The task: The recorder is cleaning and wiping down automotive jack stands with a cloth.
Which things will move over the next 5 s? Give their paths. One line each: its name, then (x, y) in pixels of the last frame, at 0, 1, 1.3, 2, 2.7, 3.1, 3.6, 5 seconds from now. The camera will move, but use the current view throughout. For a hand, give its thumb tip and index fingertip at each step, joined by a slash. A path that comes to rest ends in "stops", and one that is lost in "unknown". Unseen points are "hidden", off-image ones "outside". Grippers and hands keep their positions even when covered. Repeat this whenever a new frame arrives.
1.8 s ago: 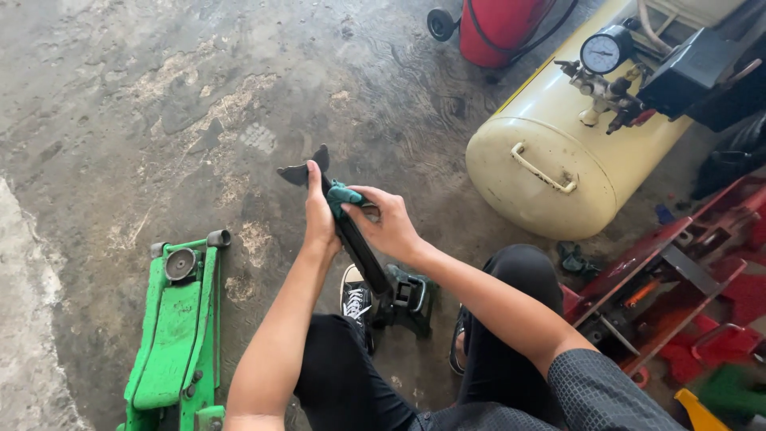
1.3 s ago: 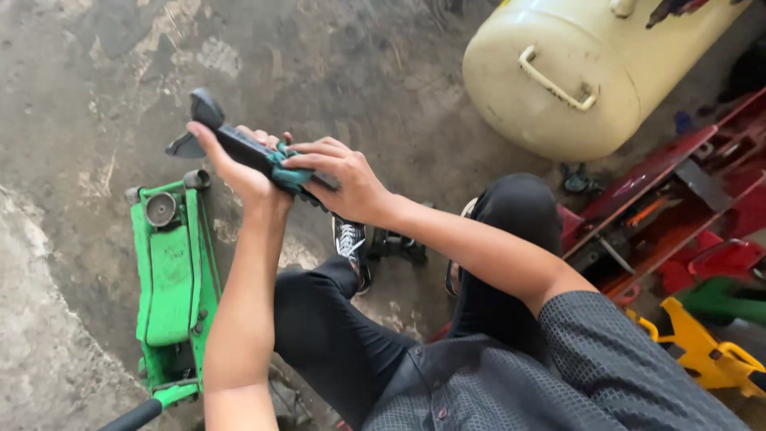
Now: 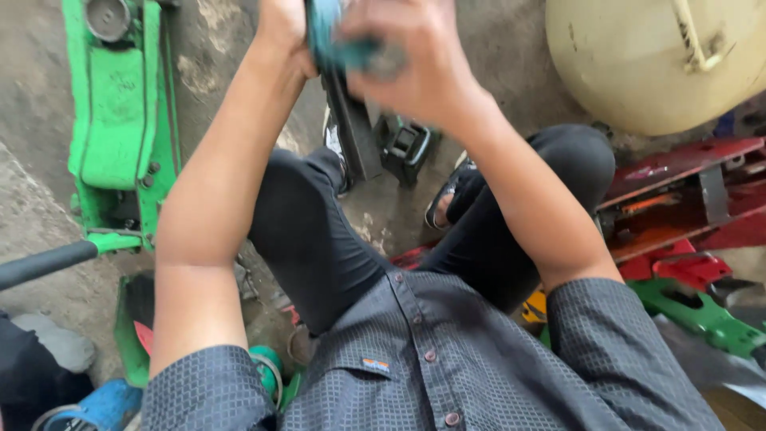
black toothed jack stand post: (337, 84) (315, 47) (335, 86) (337, 76) (357, 86) (355, 84) (377, 83) (411, 79)
teal cleaning cloth: (335, 42) (317, 201) outside (321, 122) outside (387, 2) outside outside
left hand: outside outside/(310, 9) outside/(358, 20) outside/(342, 21) outside/(382, 24) outside/(380, 17) outside/(411, 49) outside/(435, 2)
right hand: (356, 79)/(347, 47) (358, 208)/(313, 204) (363, 46)/(326, 17) (366, 151)/(331, 134) (399, 30)/outside (407, 33)/outside outside (462, 0)/outside

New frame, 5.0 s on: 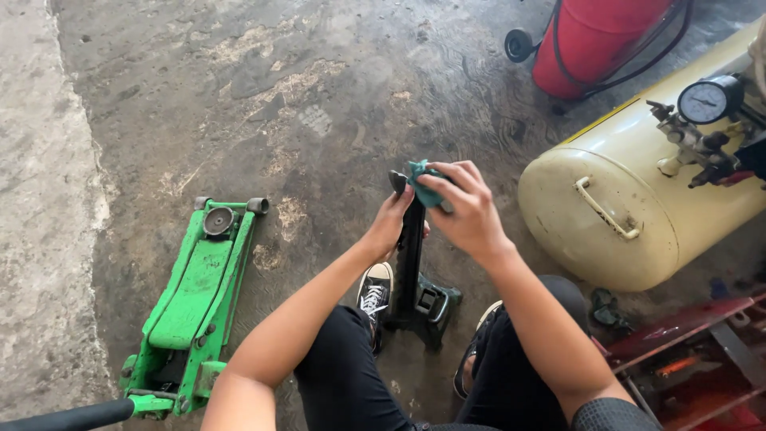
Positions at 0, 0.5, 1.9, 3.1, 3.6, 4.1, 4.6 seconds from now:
black toothed jack stand post: (412, 239) (412, 245) (393, 238) (403, 259) (397, 259) (396, 259) (384, 254)
teal cleaning cloth: (426, 184) (426, 184) (400, 196) (401, 209) (422, 192) (408, 206) (391, 224)
left hand: (406, 185)/(424, 198) (382, 183)/(423, 207) (362, 178)/(390, 162) (364, 193)/(401, 196) (362, 187)/(402, 188) (369, 187)/(403, 189) (353, 183)/(386, 182)
right hand: (434, 197)/(427, 172) (420, 196)/(421, 176) (400, 216)/(397, 186) (404, 228)/(397, 205) (418, 201)/(418, 180) (402, 215)/(406, 195) (390, 237)/(392, 214)

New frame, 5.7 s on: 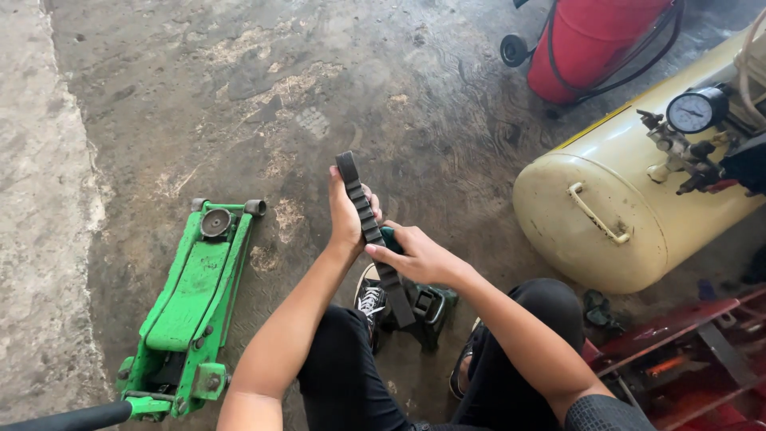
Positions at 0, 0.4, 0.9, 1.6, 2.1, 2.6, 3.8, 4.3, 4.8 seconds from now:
black toothed jack stand post: (373, 239) (403, 255) (375, 250) (391, 254) (379, 250) (375, 247) (368, 252) (368, 250) (366, 241)
teal cleaning cloth: (390, 237) (425, 178) (369, 223) (373, 191) (375, 196) (383, 203) (371, 206) (375, 190) (367, 195)
left hand: (329, 168)/(362, 188) (392, 185)/(397, 185) (347, 178)/(357, 179) (369, 182)/(382, 177) (373, 179)/(388, 181) (367, 172)/(385, 173) (362, 181)/(375, 185) (364, 176)/(377, 177) (345, 167)/(359, 169)
right hand: (371, 246)/(378, 242) (422, 179)/(425, 166) (384, 241)/(365, 205) (393, 221)/(372, 191) (388, 213)/(373, 203) (386, 214)/(381, 197) (377, 221)/(369, 210) (381, 204)/(370, 190) (376, 211)/(369, 199)

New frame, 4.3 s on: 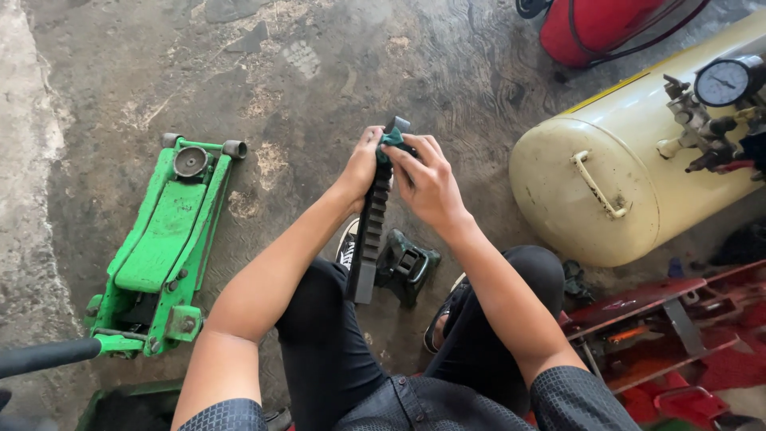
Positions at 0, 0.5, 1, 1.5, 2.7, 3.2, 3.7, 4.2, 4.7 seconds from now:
black toothed jack stand post: (375, 210) (373, 200) (372, 198) (367, 188) (357, 178) (354, 168) (343, 147) (371, 164) (417, 223)
teal cleaning cloth: (391, 145) (382, 150) (371, 176) (388, 185) (407, 218) (417, 191) (403, 190) (438, 155) (429, 142)
left hand: (377, 129)/(390, 132) (356, 118)/(371, 121) (346, 113)/(360, 116) (324, 118)/(335, 119) (304, 119)/(323, 129) (292, 117)/(313, 125) (273, 114)/(285, 88) (328, 109)/(367, 126) (428, 170)/(440, 196)
right hand: (396, 161)/(386, 145) (390, 168)/(384, 154) (383, 188)/(377, 173) (390, 197)/(384, 179) (426, 243)/(416, 227) (419, 193)/(407, 181) (387, 185)/(377, 192) (436, 138)/(437, 142) (438, 133)/(440, 97)

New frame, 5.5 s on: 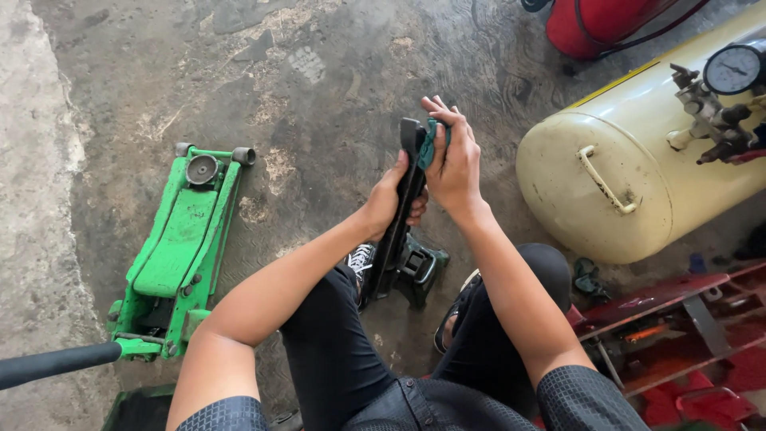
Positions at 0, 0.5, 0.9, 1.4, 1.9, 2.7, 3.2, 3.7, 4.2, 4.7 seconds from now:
black toothed jack stand post: (402, 206) (397, 206) (386, 203) (395, 203) (377, 195) (341, 168) (333, 167) (334, 168) (347, 169) (338, 168)
teal cleaning cloth: (431, 142) (420, 137) (385, 168) (415, 144) (380, 163) (387, 199) (395, 209) (393, 213) (409, 194) (400, 196)
left hand: (400, 149)/(419, 187) (388, 149)/(415, 171) (363, 146)/(394, 145) (380, 146)/(405, 165) (352, 139)/(376, 153) (296, 132)/(326, 137) (284, 134)/(317, 137) (289, 134)/(321, 137) (299, 132)/(328, 137) (288, 147)/(313, 142)
right hand: (443, 120)/(438, 112) (421, 139)/(418, 116) (388, 179)/(390, 144) (410, 155)/(414, 130) (388, 185)/(377, 169) (395, 219)/(382, 199) (403, 230)/(388, 210) (397, 228)/(381, 211) (411, 199)/(405, 189) (379, 205)/(400, 187)

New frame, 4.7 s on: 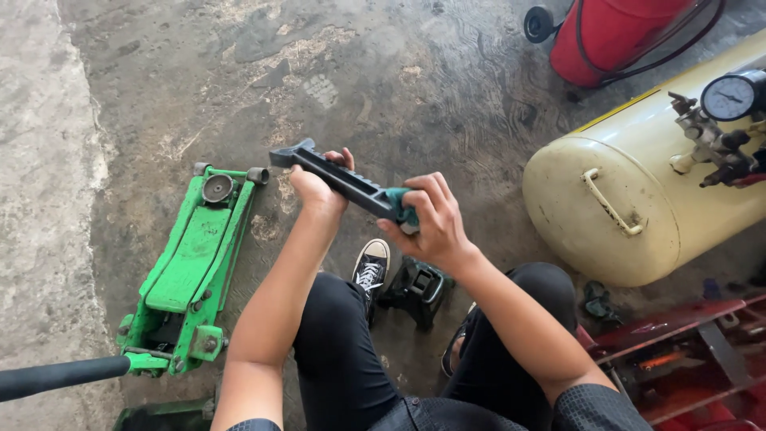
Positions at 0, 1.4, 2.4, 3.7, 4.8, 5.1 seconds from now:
black toothed jack stand post: (343, 182) (411, 226) (417, 197) (413, 197) (408, 199) (404, 195)
teal cleaning cloth: (403, 206) (434, 289) (440, 164) (445, 185) (459, 160) (442, 165)
left hand: (296, 161)/(320, 156) (420, 200)/(428, 213) (426, 204)/(418, 188) (427, 211)/(413, 201) (424, 213)/(409, 217) (423, 202)/(407, 211)
right hand: (383, 215)/(403, 198) (405, 291)/(411, 288) (455, 154)/(440, 154) (441, 164)/(440, 172) (467, 130)/(448, 155) (461, 135)/(426, 152)

